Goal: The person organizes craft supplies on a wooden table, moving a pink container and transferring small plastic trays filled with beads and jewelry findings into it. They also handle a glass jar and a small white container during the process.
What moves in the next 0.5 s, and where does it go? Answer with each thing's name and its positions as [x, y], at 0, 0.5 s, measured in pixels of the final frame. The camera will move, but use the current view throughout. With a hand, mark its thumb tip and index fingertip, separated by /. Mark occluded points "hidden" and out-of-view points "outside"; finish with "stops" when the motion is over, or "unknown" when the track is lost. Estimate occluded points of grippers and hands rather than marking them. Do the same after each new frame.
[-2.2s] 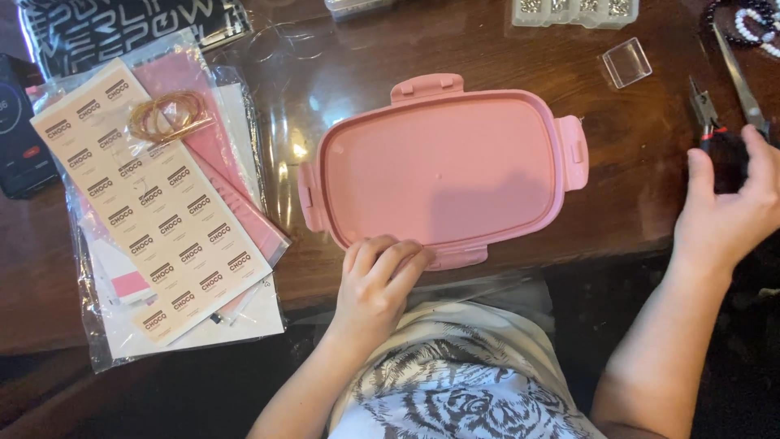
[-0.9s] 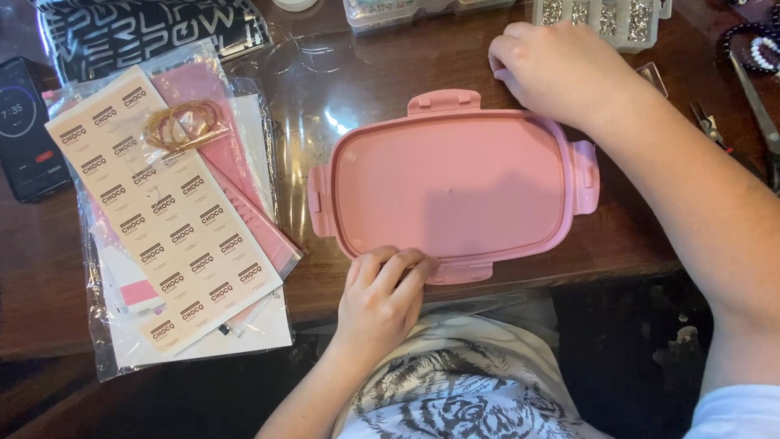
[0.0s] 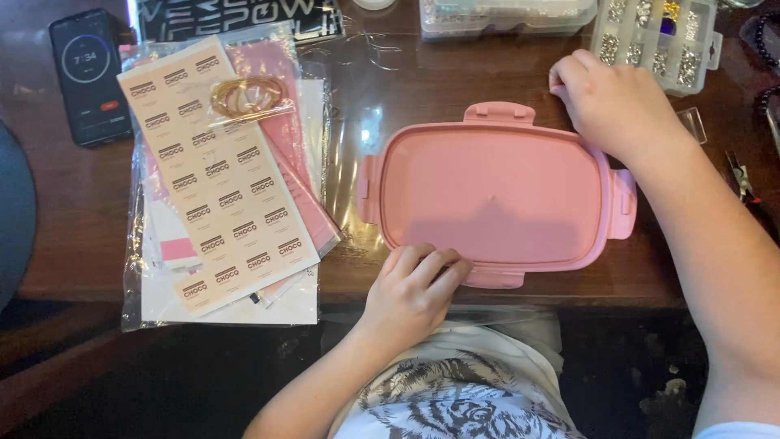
right hand: [563, 87]/[566, 90] [574, 90]/[582, 90]

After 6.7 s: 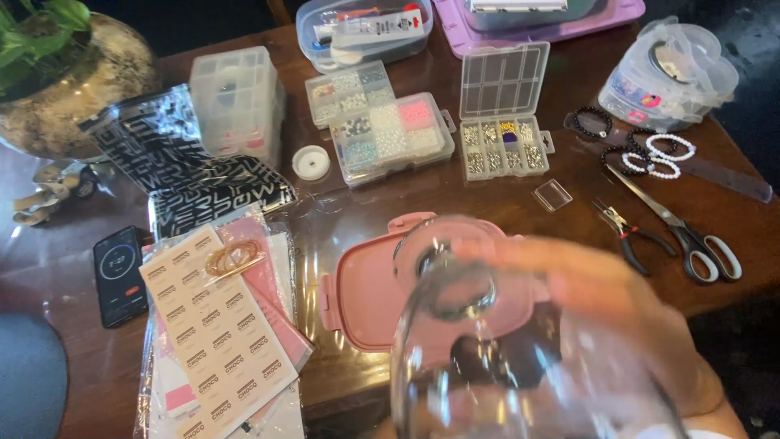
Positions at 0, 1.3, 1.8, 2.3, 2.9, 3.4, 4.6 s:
clear stemmed drinking glass: [500, 341] [535, 90] [528, 104] stops
right hand: [535, 299]/[483, 250] [567, 74]/[607, 46] unknown

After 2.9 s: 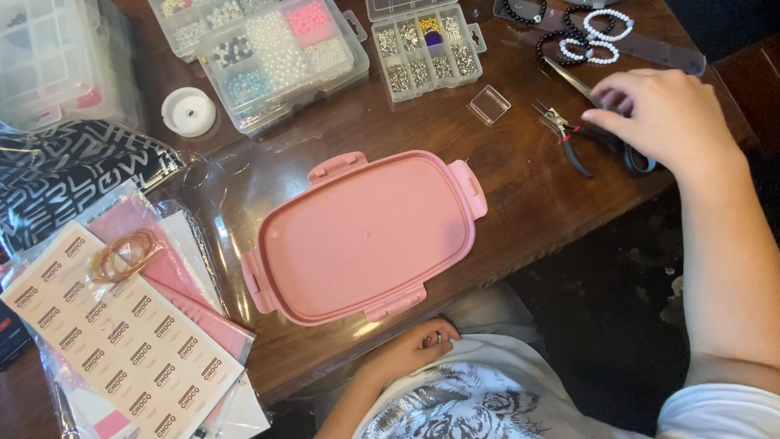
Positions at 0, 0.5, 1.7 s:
small white spool of beading cord: [189, 112] [189, 112] [153, 124]
left hand: [451, 343]/[458, 344] [451, 346]/[459, 343] [312, 409]/[335, 401]
right hand: [589, 118]/[598, 101] [631, 130]/[641, 106] [192, 137]/[187, 133]

